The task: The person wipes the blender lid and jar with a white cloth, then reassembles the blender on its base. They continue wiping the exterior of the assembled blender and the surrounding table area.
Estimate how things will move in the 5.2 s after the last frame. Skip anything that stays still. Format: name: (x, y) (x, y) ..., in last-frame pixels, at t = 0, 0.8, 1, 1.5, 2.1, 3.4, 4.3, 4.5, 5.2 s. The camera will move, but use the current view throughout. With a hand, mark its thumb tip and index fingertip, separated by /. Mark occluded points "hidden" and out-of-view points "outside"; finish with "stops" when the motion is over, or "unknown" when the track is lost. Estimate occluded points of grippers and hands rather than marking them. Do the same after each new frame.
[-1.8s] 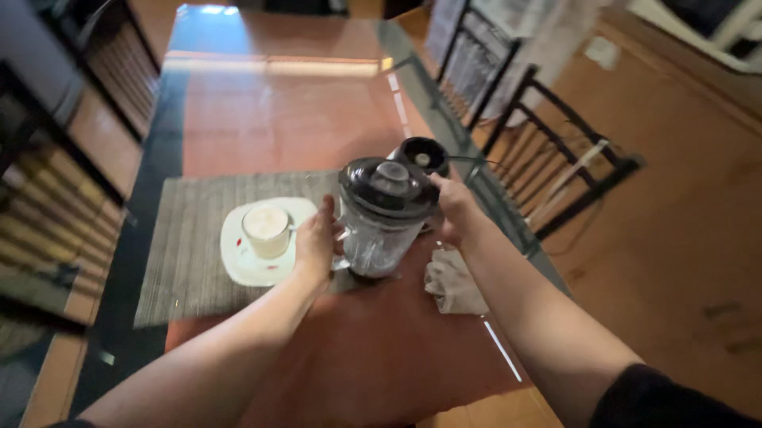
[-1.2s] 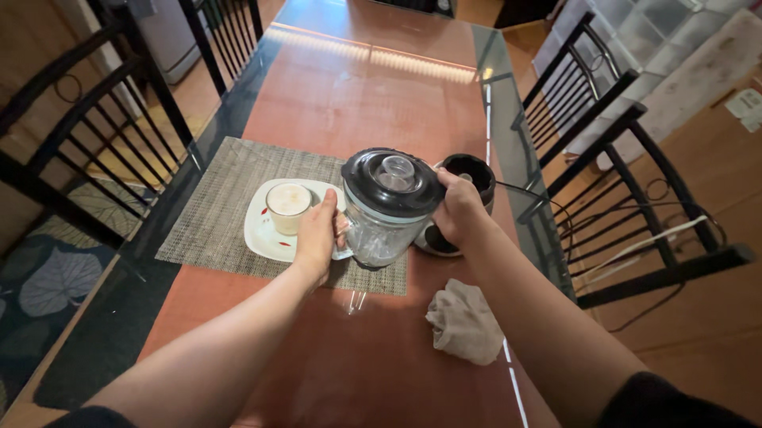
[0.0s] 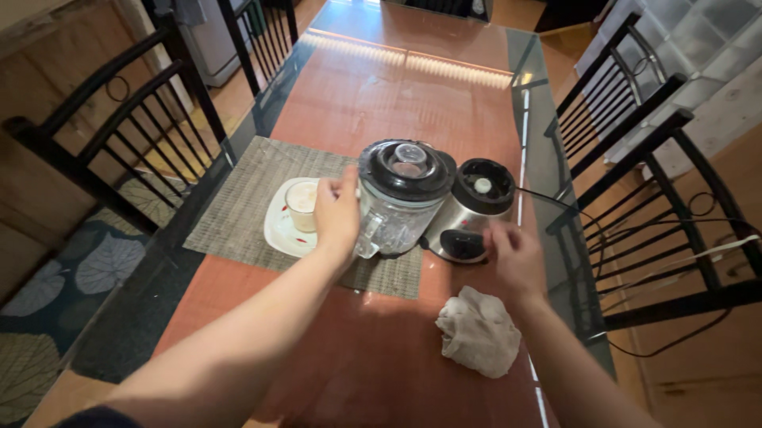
black blender lid with clear cap: (406, 168) (404, 168) (402, 169) (397, 163) (398, 151) (408, 160) (404, 154) (402, 154) (413, 197)
white cloth: (479, 332) (470, 320) (466, 317) (493, 203) (439, 174) (388, 197) (377, 190) (367, 179) (392, 153)
left hand: (351, 168)/(349, 186) (375, 170)/(360, 167) (373, 171)/(360, 169) (364, 159)/(357, 153) (361, 156)/(353, 153) (370, 171)/(357, 163) (362, 169)/(361, 142) (359, 168)/(360, 143) (365, 169)/(376, 151)
right hand: (495, 226)/(489, 230) (449, 338)/(458, 304) (458, 338)/(456, 302) (494, 213)/(494, 195) (446, 198)/(444, 169) (390, 238)/(375, 201) (374, 224)/(364, 193) (372, 208)/(365, 188) (401, 156)/(394, 137)

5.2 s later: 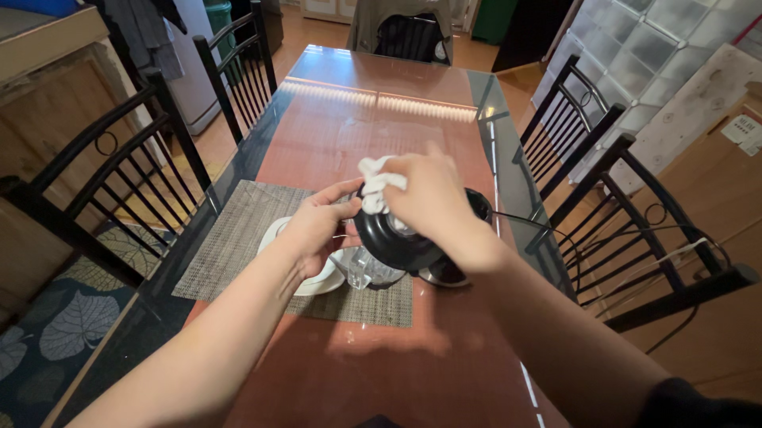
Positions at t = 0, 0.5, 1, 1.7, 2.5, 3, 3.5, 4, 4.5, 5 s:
black blender lid with clear cap: (402, 226) (403, 219) (386, 200) (382, 194) (392, 192) (393, 208) (401, 189) (401, 226) (393, 228) (406, 242)
white cloth: (380, 187) (421, 190) (424, 215) (391, 232) (381, 236) (445, 212) (460, 203) (444, 207) (417, 189) (406, 191)
left hand: (356, 202)/(365, 186) (359, 199)/(370, 184) (339, 193)/(346, 175) (342, 198)/(341, 179) (354, 200)/(352, 181) (343, 199)/(352, 178) (354, 173)/(349, 168) (365, 205)/(368, 184) (358, 196)/(369, 180) (377, 203)/(388, 188)
right hand: (389, 188)/(381, 171) (428, 187)/(425, 172) (429, 222)/(435, 202) (397, 252)/(388, 232) (394, 266)/(379, 239) (453, 219)/(444, 196) (455, 192)/(454, 178) (439, 197)/(442, 181) (415, 185)/(417, 165) (415, 197)/(410, 183)

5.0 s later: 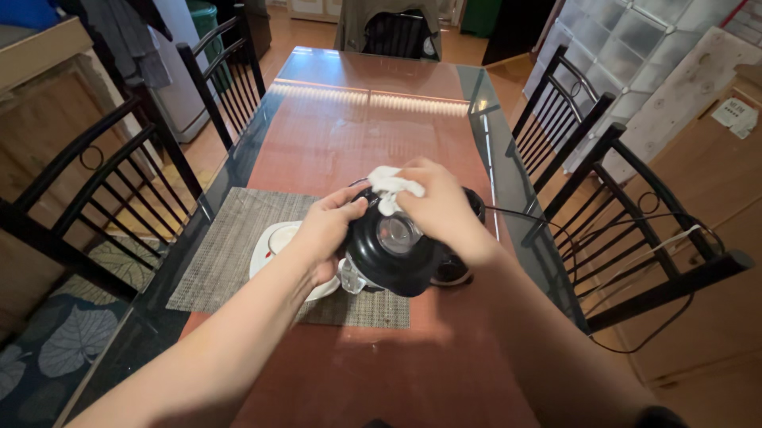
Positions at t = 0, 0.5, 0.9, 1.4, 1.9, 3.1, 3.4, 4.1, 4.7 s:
black blender lid with clear cap: (395, 239) (388, 226) (387, 228) (393, 222) (387, 217) (390, 210) (385, 213) (380, 188) (384, 224)
white cloth: (393, 188) (417, 199) (413, 198) (409, 177) (402, 175) (425, 198) (435, 216) (427, 197) (365, 188)
left hand: (364, 202)/(374, 186) (358, 189)/(369, 178) (362, 187)/(372, 177) (370, 177)/(381, 168) (363, 175)/(374, 164) (363, 170)/(374, 159) (347, 176)/(362, 164) (350, 147)/(379, 176) (355, 176)/(374, 175)
right hand: (402, 194)/(396, 180) (419, 194)/(421, 178) (412, 197)/(417, 182) (398, 183)/(404, 172) (394, 178)/(397, 170) (418, 176)/(426, 172) (425, 192)/(423, 188) (429, 212)/(422, 190) (364, 203)/(362, 181)

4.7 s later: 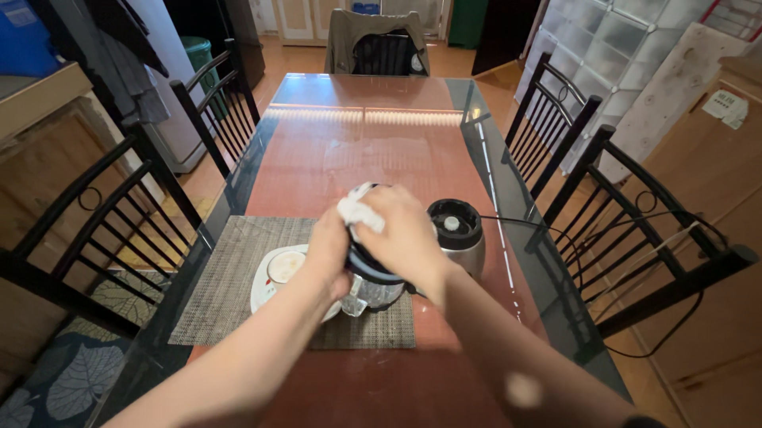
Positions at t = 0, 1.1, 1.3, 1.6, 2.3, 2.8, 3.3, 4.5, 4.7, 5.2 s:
clear glass blender jar: (376, 276) (376, 276) (376, 276) (376, 276) (376, 276) (376, 276) (376, 276) (376, 276) (376, 249) (368, 247)
black blender lid with clear cap: (381, 244) (366, 221) (366, 226) (360, 223) (376, 216) (412, 264) (425, 325) (416, 339) stops
white cloth: (360, 210) (387, 232) (397, 218) (393, 231) (450, 212) (470, 238) (472, 318) (450, 311) (439, 292) (403, 273)
left hand: (349, 198)/(368, 196) (328, 174)/(352, 187) (330, 179)/(354, 192) (325, 178)/(346, 190) (330, 178)/(359, 186) (358, 240)/(390, 250) (391, 327)/(394, 327) (326, 279)/(343, 287) (333, 264)/(359, 290) (338, 252)/(355, 274)
right hand: (359, 225)/(356, 204) (391, 259)/(382, 248) (401, 244)/(391, 232) (397, 252)/(390, 240) (424, 188)/(414, 188) (444, 228)/(442, 220) (455, 301)/(454, 299) (445, 299)/(455, 285) (437, 270)/(444, 267) (404, 255)/(418, 238)

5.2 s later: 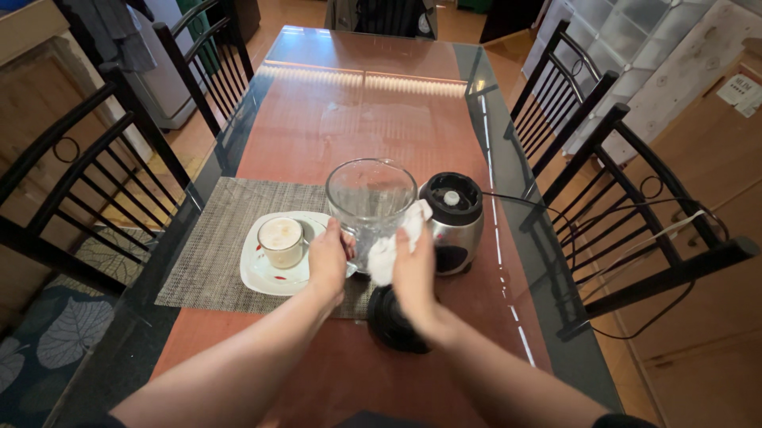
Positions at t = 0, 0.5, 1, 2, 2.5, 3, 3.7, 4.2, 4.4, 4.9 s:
clear glass blender jar: (370, 215) (368, 216) (379, 206) (375, 210) (378, 210) (397, 173) (448, 136) (481, 133) (489, 137) (492, 135)
white cloth: (398, 244) (426, 270) (478, 341) (481, 327) stops
left hand: (332, 219)/(348, 242) (335, 218)/(353, 239) (374, 233)/(390, 243) (322, 174)/(341, 173) (340, 167)/(360, 170) (351, 107)/(371, 116) (407, 58)/(407, 51) (440, 80)/(440, 52) (447, 95)/(442, 65) (449, 95)/(450, 73)
right hand: (401, 226)/(416, 209) (431, 259)/(428, 241) (451, 308)/(461, 285) (392, 243)/(384, 248) (393, 243)/(381, 248) (430, 200)/(419, 206) (513, 143)/(494, 157) (557, 120)/(537, 136) (563, 121)/(545, 136) (562, 118)/(545, 132)

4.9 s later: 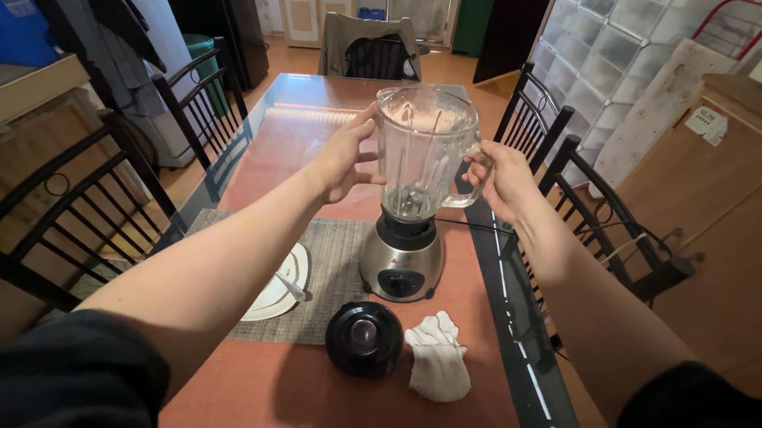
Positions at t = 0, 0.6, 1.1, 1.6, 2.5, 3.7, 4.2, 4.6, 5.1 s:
black blender lid with clear cap: (364, 338) (364, 338) (364, 338) (364, 338) (364, 338) (364, 338) (362, 338) (346, 318) (361, 126)
left hand: (372, 122)/(378, 104) (376, 132)/(381, 115) (377, 141)/(380, 126) (382, 136)/(373, 130) (385, 132)/(375, 125) (314, 283)/(324, 291) (317, 298)/(329, 312) (312, 307)/(313, 292) (310, 111)/(313, 90)
right hand: (486, 142)/(473, 155) (487, 141)/(476, 153) (479, 147)/(472, 157) (478, 147)/(469, 163) (478, 147)/(474, 162) (422, 286)/(415, 284) (408, 295)/(398, 298) (390, 282)/(375, 279) (430, 114)/(415, 89)

